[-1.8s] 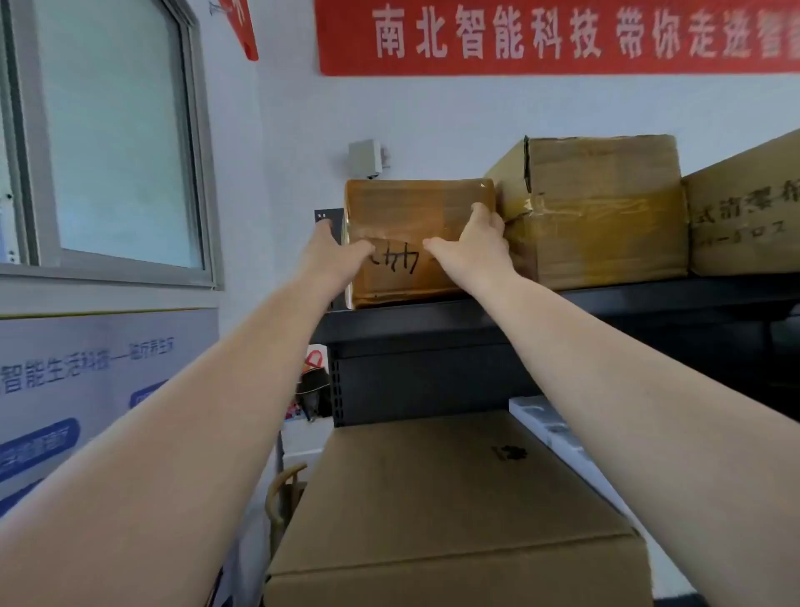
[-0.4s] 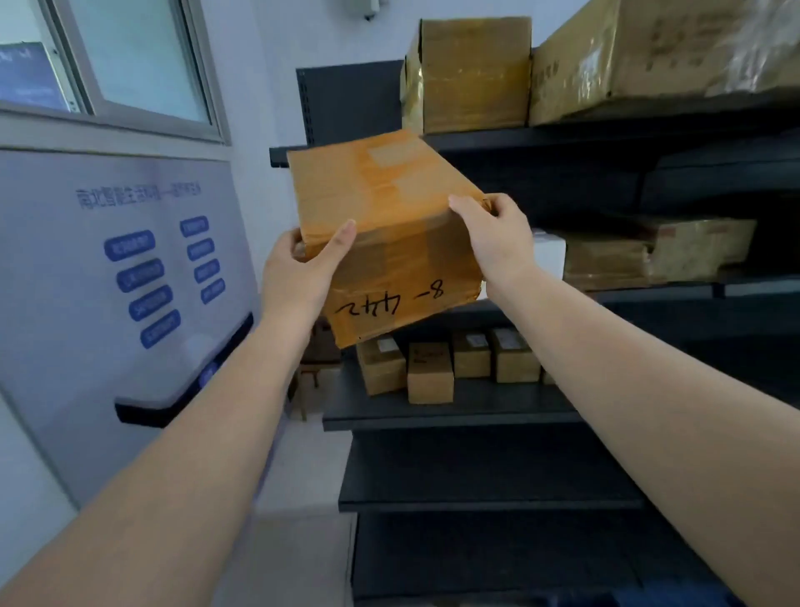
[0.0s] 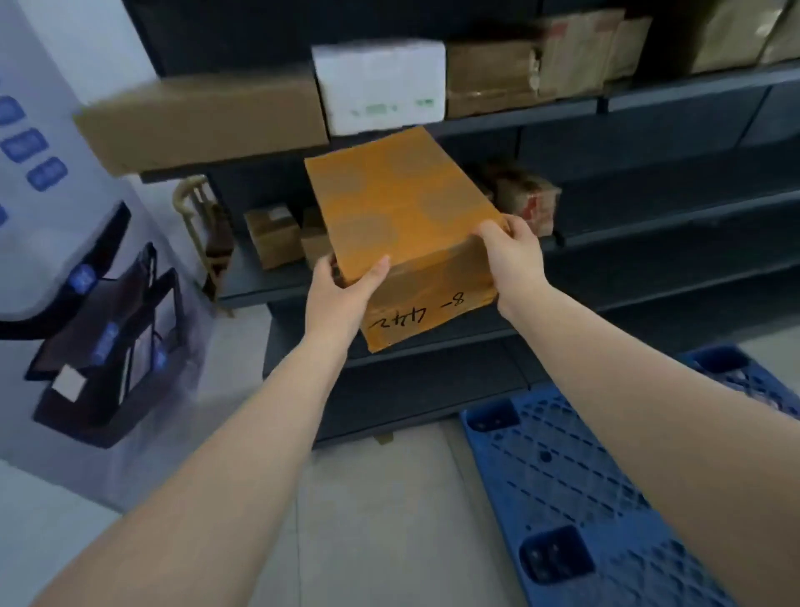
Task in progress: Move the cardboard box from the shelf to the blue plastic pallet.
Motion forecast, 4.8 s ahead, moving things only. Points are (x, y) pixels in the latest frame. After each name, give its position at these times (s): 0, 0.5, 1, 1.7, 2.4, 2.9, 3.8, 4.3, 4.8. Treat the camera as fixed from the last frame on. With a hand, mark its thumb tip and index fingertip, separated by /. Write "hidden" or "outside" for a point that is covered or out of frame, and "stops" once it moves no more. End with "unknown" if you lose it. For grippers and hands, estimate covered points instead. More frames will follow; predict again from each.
small orange-taped cardboard box: (406, 238) (520, 368) (514, 432) stops
cardboard box with yellow tape cross: outside outside outside outside outside outside outside outside (499, 202)
left hand: (386, 251)/(348, 247) (535, 402)/(504, 390) (520, 461)/(496, 444) (477, 345)/(459, 335) outside outside outside outside (475, 209)/(432, 213)
right hand: (479, 223)/(482, 215) (572, 369)/(570, 357) (548, 454)/(548, 451) (505, 346)/(500, 336) outside outside outside outside (569, 152)/(566, 154)

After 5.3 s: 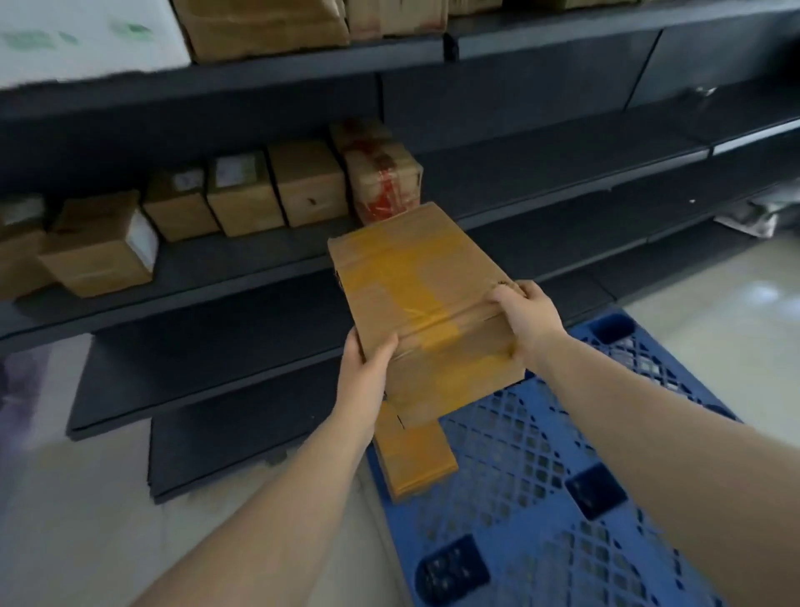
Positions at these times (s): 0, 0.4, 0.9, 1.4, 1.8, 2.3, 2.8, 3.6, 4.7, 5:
cardboard box with yellow tape cross: (425, 310) (485, 363) (480, 403) (479, 410) hidden hidden hidden hidden (481, 421) (481, 421)
long flat cardboard box with barcode: outside outside outside outside outside outside outside outside (691, 310) (720, 355)
left hand: (392, 329)/(369, 315) (476, 389)/(445, 380) (481, 439)/(456, 429) (465, 419)/(454, 415) (505, 163)/(513, 151) unknown
right hand: (487, 289)/(493, 289) (531, 357)/(534, 350) (519, 414)/(521, 410) (504, 410)/(506, 398) (510, 197)/(518, 199) unknown

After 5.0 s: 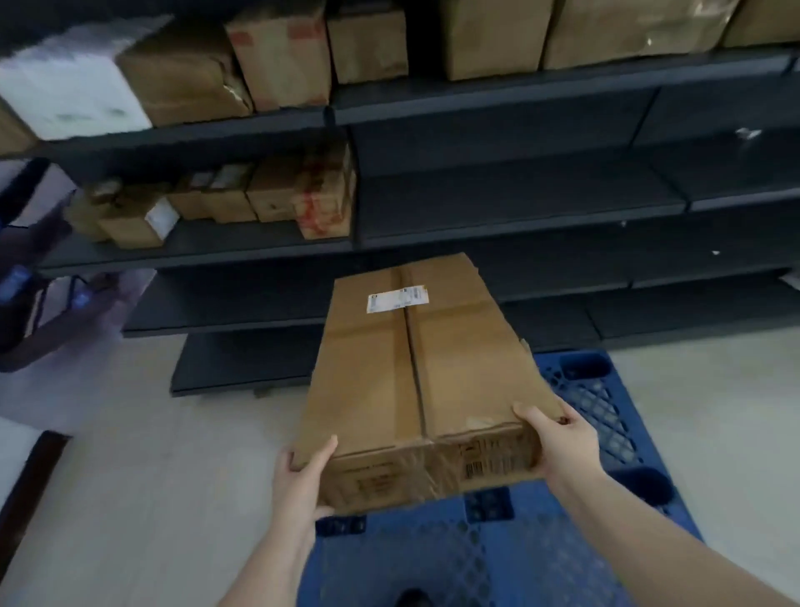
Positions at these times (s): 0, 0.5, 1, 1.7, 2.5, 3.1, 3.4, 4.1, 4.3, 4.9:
long flat cardboard box with barcode: (419, 379) (530, 411) (503, 428) (485, 430) stops
left hand: (339, 434)/(315, 440) (465, 430)/(441, 436) (472, 464)/(458, 469) (455, 440)/(451, 440) outside outside outside outside outside unknown
right hand: (511, 403)/(527, 392) (601, 438)/(617, 440) (562, 449)/(573, 446) (518, 428)/(519, 419) outside outside outside outside outside unknown

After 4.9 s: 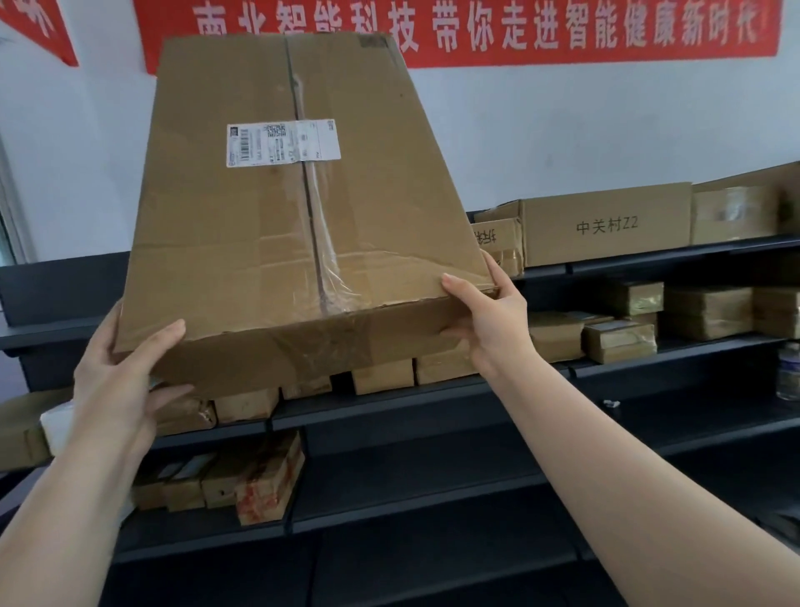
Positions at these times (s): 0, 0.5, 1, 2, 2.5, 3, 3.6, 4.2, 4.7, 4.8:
large cardboard box with clear tape and QR code: (304, 213) (522, 276) (619, 413) outside outside outside stops
left hand: (173, 316)/(131, 287) (471, 406)/(414, 386) outside/(563, 568) outside unknown
right hand: (442, 278)/(474, 249) (743, 385)/(760, 344) outside outside unknown

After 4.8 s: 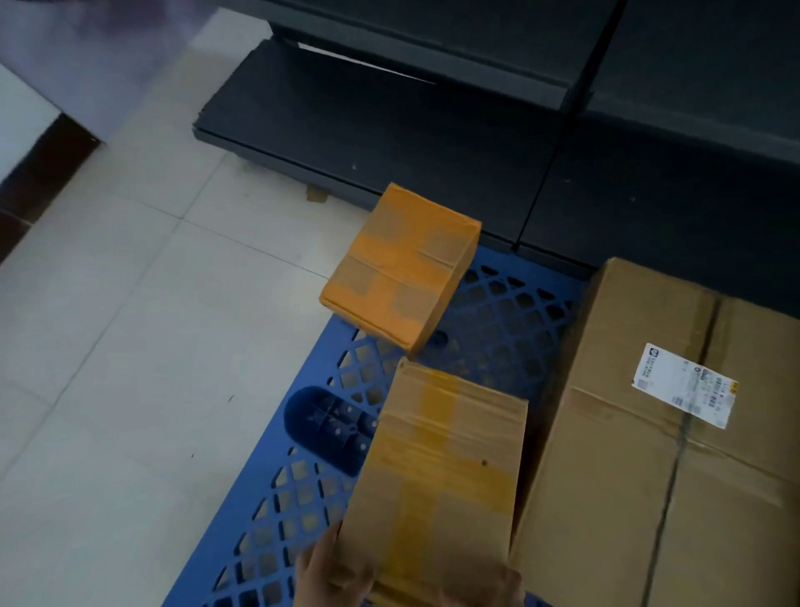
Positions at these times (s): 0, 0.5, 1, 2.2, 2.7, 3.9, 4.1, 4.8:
cardboard box with yellow tape cross: (431, 456) (332, 414) (327, 400) stops
long flat cardboard box with barcode: (675, 451) (675, 451) (669, 469) (534, 407) (518, 401) (522, 378) stops
large cardboard box with clear tape and QR code: outside outside outside outside outside (795, 521) (749, 495) outside

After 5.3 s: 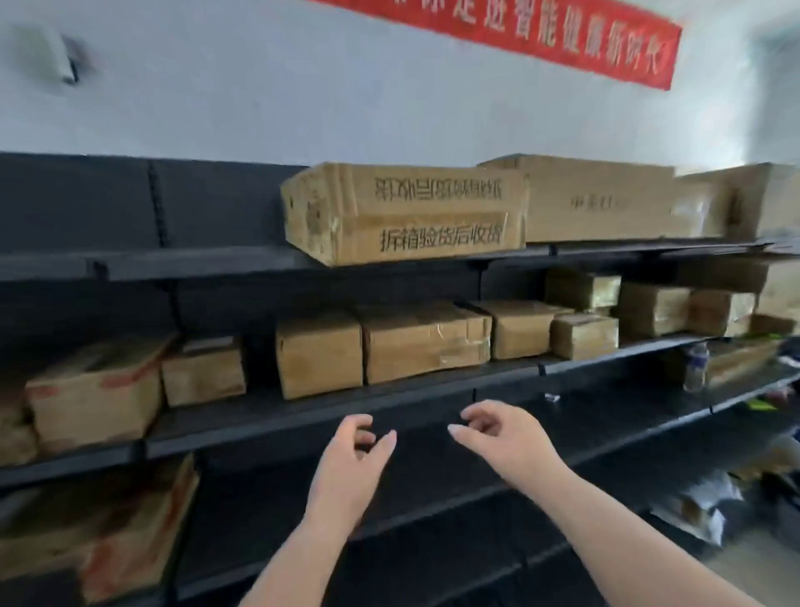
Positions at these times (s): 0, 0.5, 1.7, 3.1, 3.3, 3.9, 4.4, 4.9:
induction cooker box with red print: (406, 213) (435, 200) (455, 298) outside outside outside outside hidden
left hand: (390, 427)/(375, 415) (358, 167)/(314, 174) (392, 396)/(333, 405) outside outside outside outside (510, 413)/(491, 400)
right hand: (446, 428)/(455, 418) (516, 176)/(540, 185) (570, 344)/(568, 331) outside outside outside outside (590, 381)/(577, 359)

